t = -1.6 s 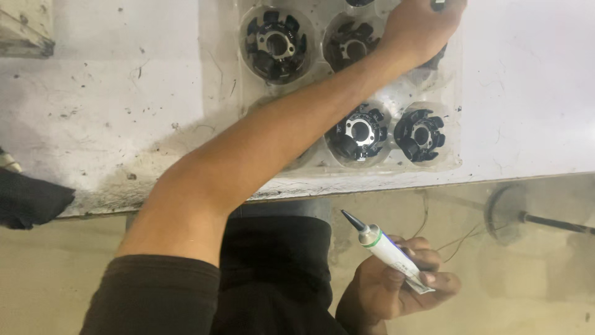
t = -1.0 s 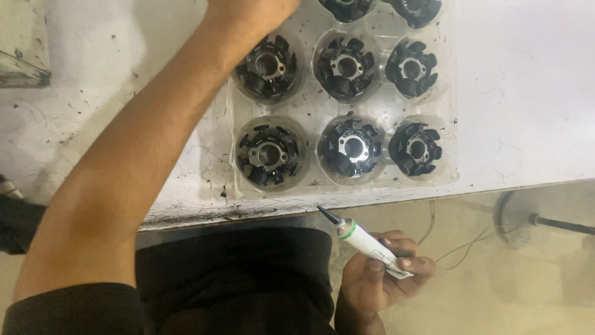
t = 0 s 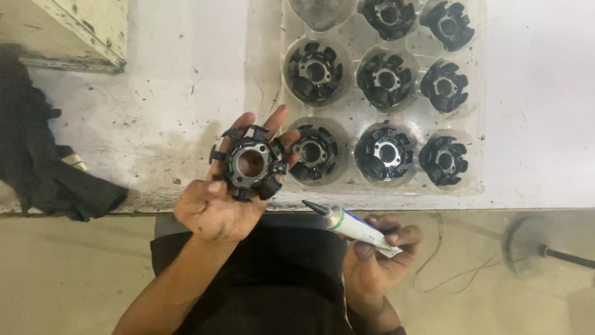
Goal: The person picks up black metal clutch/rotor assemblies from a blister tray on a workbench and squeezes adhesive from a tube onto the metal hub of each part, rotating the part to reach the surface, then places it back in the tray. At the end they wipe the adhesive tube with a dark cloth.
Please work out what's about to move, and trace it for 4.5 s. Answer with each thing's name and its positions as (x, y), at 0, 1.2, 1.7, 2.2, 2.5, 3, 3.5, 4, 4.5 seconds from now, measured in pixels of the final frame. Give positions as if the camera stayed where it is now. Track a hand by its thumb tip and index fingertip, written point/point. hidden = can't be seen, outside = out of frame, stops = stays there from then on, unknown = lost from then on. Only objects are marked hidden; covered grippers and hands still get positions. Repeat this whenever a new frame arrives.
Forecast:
white and blue adhesive tube: (358, 229) (338, 242) (340, 241) (356, 244) (347, 242) (346, 238) (342, 239) (352, 256) (343, 252)
black rotor with metal hub: (250, 163) (277, 193) (278, 188) (273, 186) (278, 187) (276, 185) (273, 184) (267, 197) (266, 199)
left hand: (216, 189)/(252, 120) (262, 209)/(283, 177) (262, 202)/(284, 169) (223, 185)/(255, 156) (230, 176)/(264, 154) (231, 172)/(266, 152) (230, 170)/(265, 153) (217, 198)/(247, 159) (219, 203)/(246, 163)
right hand: (365, 244)/(392, 239) (340, 242)/(370, 263) (342, 243)/(372, 264) (361, 248)/(396, 272) (346, 245)/(381, 265) (347, 240)/(380, 260) (346, 241)/(376, 261) (360, 265)/(394, 281) (350, 259)/(381, 275)

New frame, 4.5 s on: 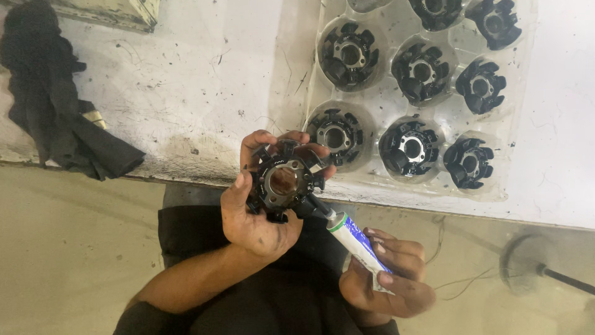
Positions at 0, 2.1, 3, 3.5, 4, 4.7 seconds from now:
white and blue adhesive tube: (355, 242) (418, 242) (357, 237) stops
black rotor with metal hub: (283, 181) outside stops
left hand: (242, 175)/(271, 140) outside (278, 194)/(299, 157) (287, 199)/(306, 170) (288, 189)/(310, 166) (279, 178)/(305, 155)
right hand: (362, 250)/(392, 269) (426, 253)/(448, 258) (362, 245)/(395, 256) (361, 237)/(390, 262) (355, 236)/(383, 260) (360, 239)/(387, 261)

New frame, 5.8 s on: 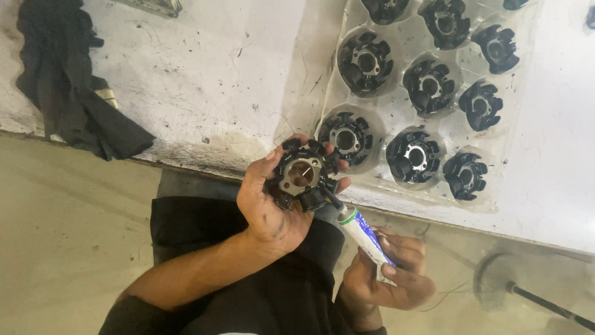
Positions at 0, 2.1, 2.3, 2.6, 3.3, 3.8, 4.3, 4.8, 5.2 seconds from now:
white and blue adhesive tube: (363, 237) (349, 240) (361, 245) (390, 252) (352, 249) (355, 266) (357, 258) (351, 251) (352, 249)
black rotor with metal hub: (444, 22) hidden (489, 60) (433, 161) (314, 198) (333, 220) (340, 195) (326, 189) (323, 184)
right hand: (370, 237)/(397, 264) (354, 253)/(378, 262) (365, 260)/(389, 269) (392, 264)/(413, 276) (356, 262)/(382, 266) (358, 281)/(387, 284) (358, 267)/(391, 284) (354, 253)/(381, 277) (355, 254)/(376, 273)

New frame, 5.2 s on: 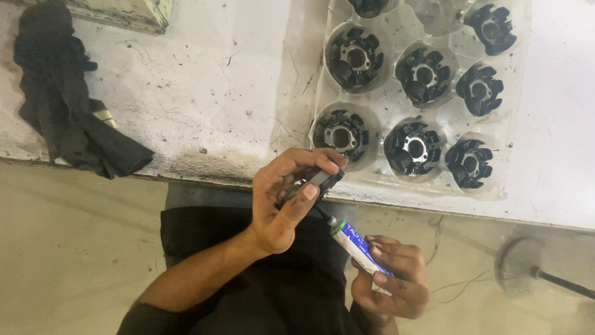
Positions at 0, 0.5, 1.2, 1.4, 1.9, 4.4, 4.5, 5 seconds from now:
white and blue adhesive tube: (356, 248) (357, 248) (380, 257) (367, 252) (368, 253) (371, 249) (376, 244) (367, 226)
black rotor with metal hub: (311, 186) (309, 184) (297, 190) (299, 192) (298, 187) (438, 12) stops
left hand: (312, 187)/(329, 168) (309, 183)/(327, 165) (267, 174)/(296, 154) (268, 172)/(300, 155) (267, 165)/(302, 152) unknown
right hand: (360, 252)/(382, 270) (360, 254)/(382, 271) (389, 255)/(419, 281) (368, 253)/(405, 277) (369, 254)/(404, 276) (378, 263)/(400, 264) (380, 258)/(402, 258) (368, 240)/(394, 235)

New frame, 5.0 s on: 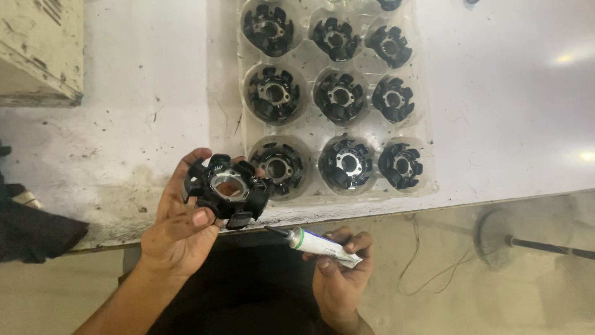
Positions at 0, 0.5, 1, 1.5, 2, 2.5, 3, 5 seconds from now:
white and blue adhesive tube: (321, 246) (293, 281) (295, 274) (291, 274) (291, 275) (299, 274) (295, 273) (335, 257)
black rotor with metal hub: (228, 189) (191, 237) (188, 242) (198, 238) (199, 234) (198, 233) (209, 236) hidden
left hand: (209, 210)/(215, 147) (169, 254)/(197, 207) (195, 256)/(208, 217) (207, 244)/(222, 214) (204, 238)/(220, 212) (168, 231)/(198, 201) (167, 227)/(206, 200) unknown
right hand: (323, 261)/(348, 249) (299, 289)/(329, 292) (298, 276)/(331, 287) (297, 278)/(318, 288) (295, 277)/(320, 289) (301, 274)/(335, 286) (300, 274)/(332, 289) (338, 266)/(364, 270)

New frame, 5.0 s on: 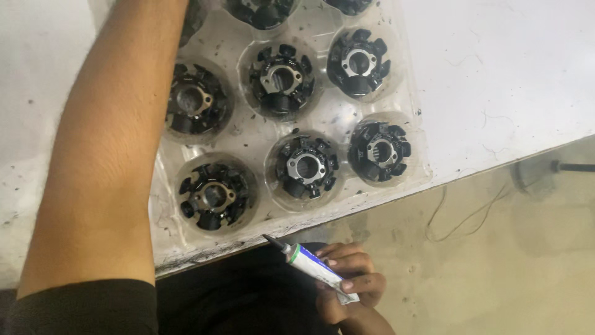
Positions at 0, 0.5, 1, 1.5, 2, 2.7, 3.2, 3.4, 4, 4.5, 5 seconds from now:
white and blue adhesive tube: (316, 268) (312, 255) (346, 251) (369, 268) (283, 289) (262, 295) (251, 300) (250, 302) (249, 306) (250, 304) (253, 304)
black rotor with metal hub: (350, 3) (350, 3) outside (216, 280) (156, 273) (105, 308) (130, 306) (131, 309) (147, 282) (160, 267) (159, 264)
right hand: (321, 276)/(349, 281) (319, 263)/(344, 266) (354, 261)/(382, 263) (374, 278)/(397, 264) (295, 307)/(306, 271) (270, 298)/(294, 278) (260, 307)/(290, 312) (258, 310)/(290, 309) (252, 322)/(283, 322) (255, 308)/(269, 323) (259, 303)/(273, 322)

